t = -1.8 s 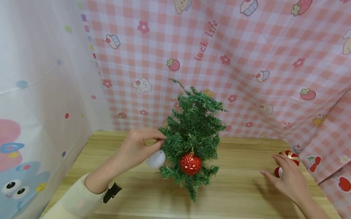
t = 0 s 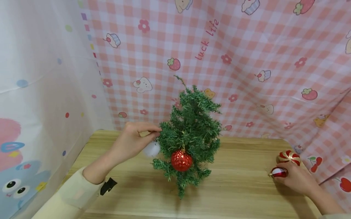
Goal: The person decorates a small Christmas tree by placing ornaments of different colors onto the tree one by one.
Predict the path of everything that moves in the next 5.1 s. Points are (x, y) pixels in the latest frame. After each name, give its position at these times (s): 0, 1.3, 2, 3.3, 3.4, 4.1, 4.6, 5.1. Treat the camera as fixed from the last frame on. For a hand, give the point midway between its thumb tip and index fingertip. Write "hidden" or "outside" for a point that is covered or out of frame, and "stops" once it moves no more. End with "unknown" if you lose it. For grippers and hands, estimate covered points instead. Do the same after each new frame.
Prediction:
small green Christmas tree: (190, 135) (195, 134) (196, 134) stops
red and white striped ball ornament: (279, 173) (278, 171) (272, 167) (249, 162) (248, 162) (237, 161) (227, 160) (220, 161)
left hand: (161, 133) (165, 123) (166, 123) (166, 120) (165, 121) (174, 132) (192, 150) (203, 157)
right hand: (268, 170) (267, 168) (262, 163) (243, 160) (242, 160) (232, 158) (224, 158) (218, 159)

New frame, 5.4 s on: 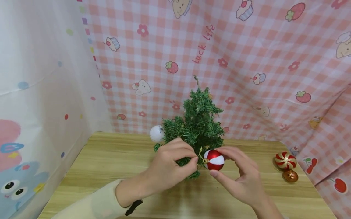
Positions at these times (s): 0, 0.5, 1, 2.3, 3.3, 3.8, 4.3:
red and white striped ball ornament: (214, 161) (210, 156) (207, 154) (201, 156) (196, 159) (180, 158) (180, 158)
left hand: (196, 158) (190, 147) (189, 141) (188, 142) (182, 131) stops
right hand: (212, 159) (208, 153) (202, 151) (197, 153) (196, 155) (206, 156) (223, 154)

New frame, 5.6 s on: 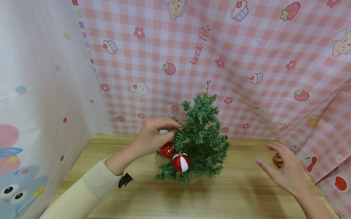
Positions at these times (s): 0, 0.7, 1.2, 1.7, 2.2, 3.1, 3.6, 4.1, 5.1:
shiny copper ball ornament: (289, 175) (289, 175) (289, 175) (290, 173) (293, 175) (290, 169) (282, 163) (277, 158) hidden
left hand: (178, 129) (177, 128) (177, 126) (176, 127) (176, 126) (174, 125) (175, 124) (175, 124) (171, 125)
right hand: (256, 151) (280, 151) (284, 163) (284, 168) (285, 170) (285, 166) (278, 162) (275, 157) (261, 157)

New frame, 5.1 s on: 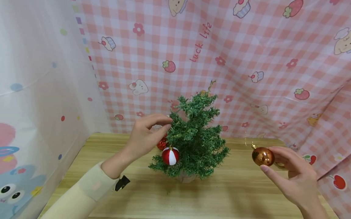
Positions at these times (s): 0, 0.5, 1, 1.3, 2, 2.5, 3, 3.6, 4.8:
shiny copper ball ornament: (263, 157) (255, 158) (244, 160) (236, 161) (213, 164) (213, 164) (211, 163) (209, 155) (197, 158)
left hand: (171, 124) (173, 129) (184, 143) (190, 149) (197, 153) (186, 146) (185, 145) (185, 139) (185, 140)
right hand: (261, 157) (253, 158) (243, 159) (236, 161) (214, 163) (213, 163) (211, 162) (209, 155) (195, 157)

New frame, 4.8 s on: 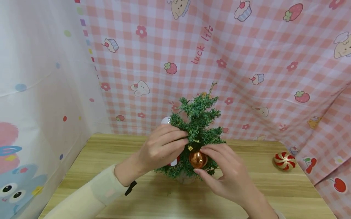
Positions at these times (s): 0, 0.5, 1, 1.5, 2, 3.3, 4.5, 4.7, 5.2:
shiny copper ball ornament: (198, 159) (197, 160) (196, 160) (163, 143) stops
left hand: (186, 140) (180, 137) (178, 134) (177, 135) (174, 136) (166, 132) (164, 129) (164, 127) (163, 126)
right hand: (196, 157) (195, 158) (194, 159) (195, 159) (208, 160) (263, 149) (281, 146) (278, 147) (274, 152)

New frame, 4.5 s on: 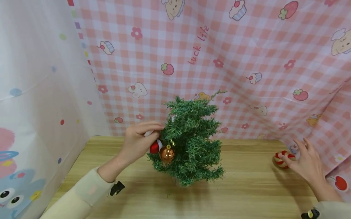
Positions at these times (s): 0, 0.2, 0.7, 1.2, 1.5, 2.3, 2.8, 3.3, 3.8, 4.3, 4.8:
red and gold swirl ball ornament: (284, 159) (284, 159) (282, 158) (282, 158) (281, 158) (282, 158) (280, 155) (277, 150) (273, 148) (269, 148) (262, 150)
left hand: (162, 130) (161, 129) (160, 127) (159, 125) (159, 123) (162, 120) (163, 119) (164, 119) (160, 121) (158, 122) (154, 128)
right hand: (280, 145) (277, 146) (274, 151) (276, 154) (276, 155) (278, 156) (276, 154) (273, 149) (272, 149) (270, 149) (267, 150)

